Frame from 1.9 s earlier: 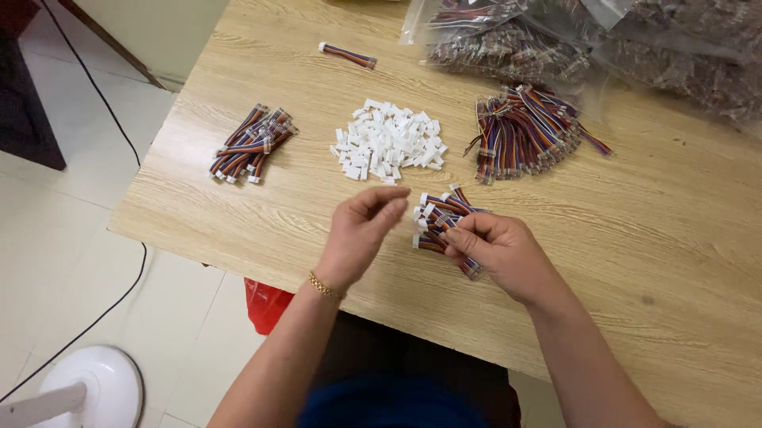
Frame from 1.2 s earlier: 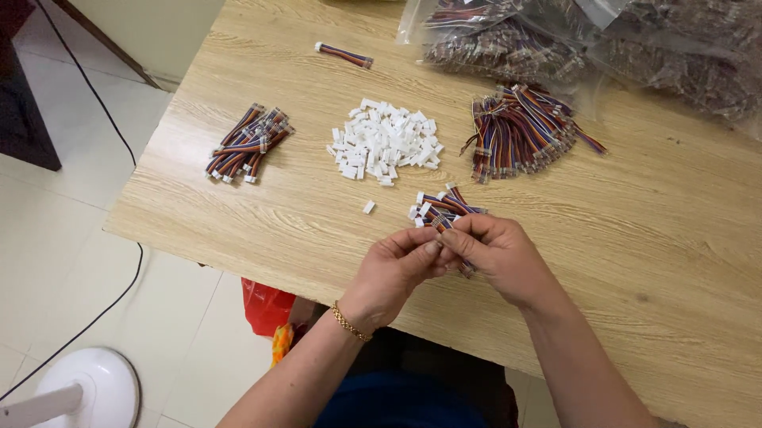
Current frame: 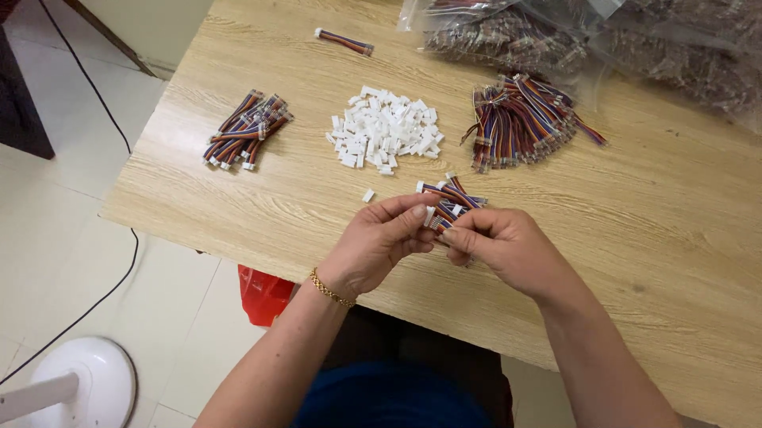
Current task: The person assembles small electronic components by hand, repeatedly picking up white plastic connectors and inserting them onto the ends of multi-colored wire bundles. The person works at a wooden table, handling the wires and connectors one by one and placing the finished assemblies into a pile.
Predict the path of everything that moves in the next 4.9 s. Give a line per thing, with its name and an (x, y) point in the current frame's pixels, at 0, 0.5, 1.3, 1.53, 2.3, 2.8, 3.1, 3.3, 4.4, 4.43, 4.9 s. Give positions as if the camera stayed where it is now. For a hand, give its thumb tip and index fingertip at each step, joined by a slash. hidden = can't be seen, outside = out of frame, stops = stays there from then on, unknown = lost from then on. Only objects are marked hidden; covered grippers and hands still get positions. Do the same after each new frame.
white plastic connector: (429, 216) (432, 221) (430, 221) (430, 220) (429, 220) (428, 219) (428, 219) (428, 221) (439, 226) (439, 226) (442, 234)
multi-colored wire bundle: (445, 229) (445, 230) (445, 226) (445, 225) (445, 222) (446, 223) (445, 223) (444, 223) (456, 238) (455, 239) (455, 246)
left hand: (423, 211)/(434, 201) (425, 214)/(437, 206) (423, 214)/(435, 207) (425, 214)/(433, 206) (418, 213)/(432, 204) (421, 214)/(432, 206) (420, 214)/(433, 206) (420, 216)/(432, 205) (432, 221)/(442, 208) (432, 222)/(442, 208) (434, 231)/(442, 215)
right hand: (447, 232)/(446, 242) (444, 233)/(445, 245) (447, 235)/(447, 245) (446, 237)/(447, 246) (452, 234)/(452, 245) (453, 236)/(453, 245) (451, 235)/(453, 245) (448, 235)/(450, 248) (461, 253)/(461, 262) (460, 254)/(460, 263) (458, 258)/(458, 269)

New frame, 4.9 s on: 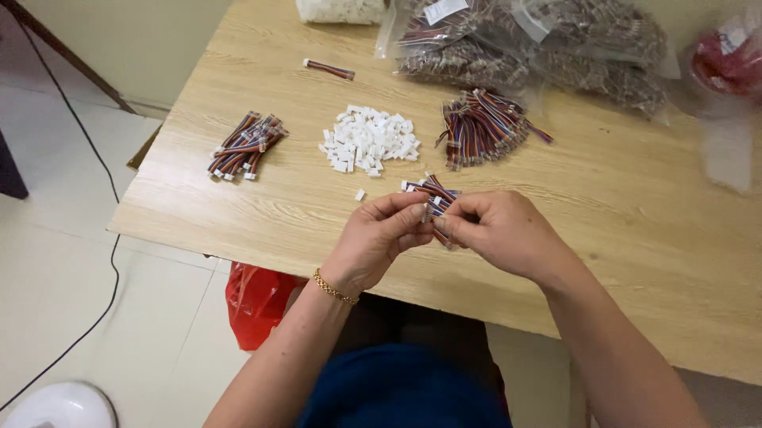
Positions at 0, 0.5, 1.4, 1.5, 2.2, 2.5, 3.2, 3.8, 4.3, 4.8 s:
white plastic connector: (426, 213) (420, 238) (416, 196) (417, 194) (421, 194) (421, 201) stops
multi-colored wire bundle: (438, 214) (431, 241) (427, 192) (428, 192) (434, 191) (432, 197) stops
left hand: (420, 209)/(425, 198) (414, 234)/(419, 223) (411, 189)/(420, 187) (412, 187)/(420, 184) (416, 189)/(423, 184) (416, 196)/(421, 190) (414, 197)/(420, 193) (417, 202)/(421, 195) stops
right hand: (441, 223)/(442, 233) (435, 246)/(430, 253) (431, 197)/(430, 206) (434, 195)/(431, 202) (438, 195)/(438, 200) (438, 202)/(434, 211) (436, 205)/(433, 209) stops

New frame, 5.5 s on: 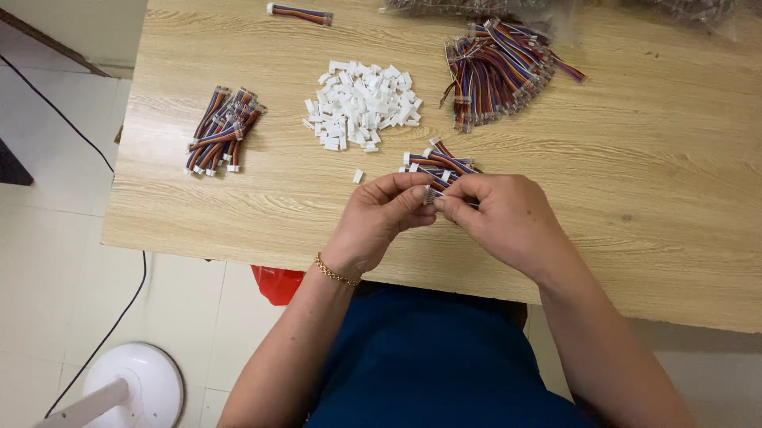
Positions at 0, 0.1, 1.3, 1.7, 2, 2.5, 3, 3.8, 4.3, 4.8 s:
multi-colored wire bundle: (441, 197) (441, 197) (443, 194) (443, 197) (441, 200) (448, 184) (452, 175) (448, 180) (456, 177) (439, 199)
left hand: (421, 190)/(429, 180) (422, 191)/(428, 179) (426, 189)/(432, 175) (426, 191)/(431, 177) (421, 193)/(429, 181) (418, 178)/(426, 167) (438, 177)/(441, 179) (432, 183)/(436, 184) (436, 192)/(438, 192) (419, 196)/(424, 173)
right hand: (444, 202)/(445, 207) (444, 204)/(443, 207) (443, 202)/(441, 206) (441, 204)/(440, 209) (443, 204)/(445, 207) (451, 192)/(449, 197) (453, 181)/(452, 185) (449, 186)/(447, 192) (457, 171)/(455, 180) (441, 206)/(441, 209)

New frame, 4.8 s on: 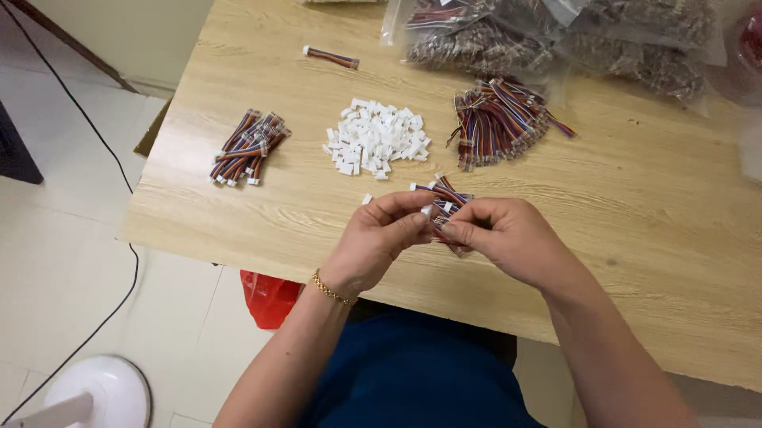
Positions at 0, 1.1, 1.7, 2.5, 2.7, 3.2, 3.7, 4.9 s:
white plastic connector: (426, 212) (431, 220) (431, 220) (429, 225) (431, 226) (435, 222) (433, 220) (438, 224)
left hand: (424, 218)/(431, 198) (426, 225)/(435, 207) (426, 226)/(435, 207) (422, 225)/(430, 210) (427, 224)/(433, 209) (431, 222)/(438, 208) (434, 225)/(437, 203) (435, 229)/(439, 213)

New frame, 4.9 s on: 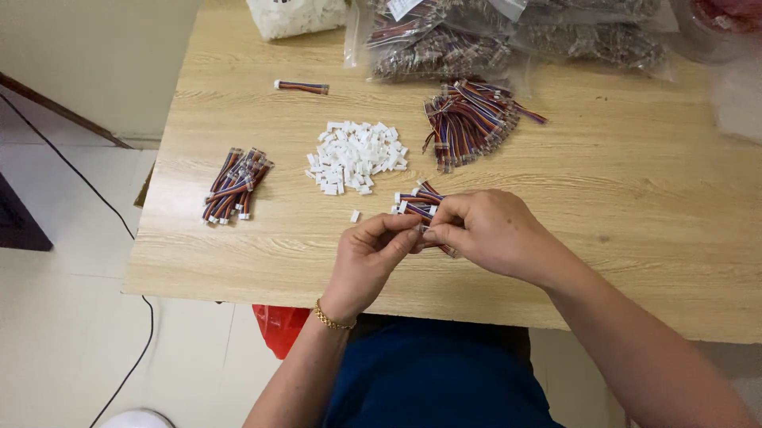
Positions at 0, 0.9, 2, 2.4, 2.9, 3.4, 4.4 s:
white plastic connector: (420, 229) (416, 222) (424, 223) (412, 215) (415, 219) (417, 226) (412, 218)
multi-colored wire bundle: (431, 235) (429, 227) (433, 227) (423, 222) (423, 224) (424, 237) (419, 226)
left hand: (418, 234)/(420, 219) (414, 226)/(415, 212) (420, 230)/(421, 215) (406, 214)/(411, 198) (407, 215)/(413, 208) (411, 222)/(416, 218) (404, 212)/(413, 204)
right hand: (432, 236)/(438, 238) (435, 227)/(435, 234) (433, 217)/(438, 232) (424, 214)/(428, 225) (422, 219)/(427, 224) (420, 231)/(428, 238) (417, 227)/(424, 236)

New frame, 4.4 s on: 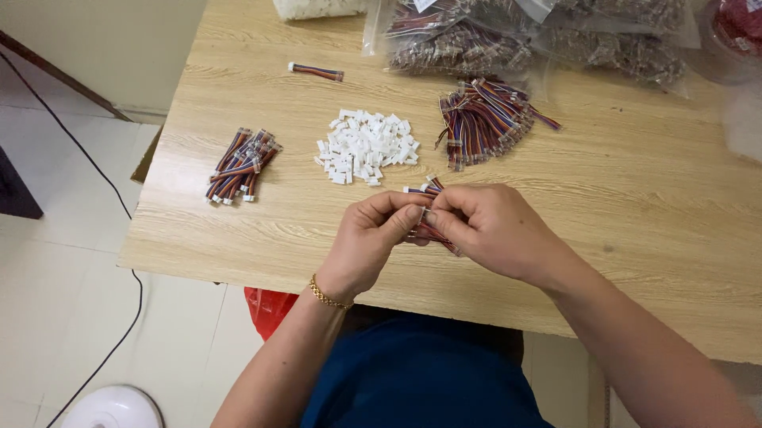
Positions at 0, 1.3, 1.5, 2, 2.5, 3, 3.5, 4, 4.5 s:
white plastic connector: (424, 213) (409, 171) (388, 160) (394, 147) (394, 146) (403, 152) (421, 167) (442, 174) (434, 184)
multi-colored wire bundle: (432, 221) (437, 189) (430, 187) (433, 182) (431, 178) (440, 188) (438, 189) (453, 195) (448, 202)
left hand: (417, 207)/(426, 199) (435, 200)/(435, 200) (415, 185)/(417, 190) (432, 187)/(435, 200) (441, 192)/(442, 198) (400, 179)/(409, 187) (418, 190)/(426, 189) (421, 198)/(430, 200) (429, 198)/(430, 200)
right hand: (431, 222)/(436, 232) (450, 196)/(447, 207) (452, 206)/(450, 216) (453, 205)/(455, 222) (459, 203)/(458, 222) (465, 205)/(467, 226) (458, 194)/(454, 188) (450, 208)/(450, 211) (444, 215)/(442, 218)

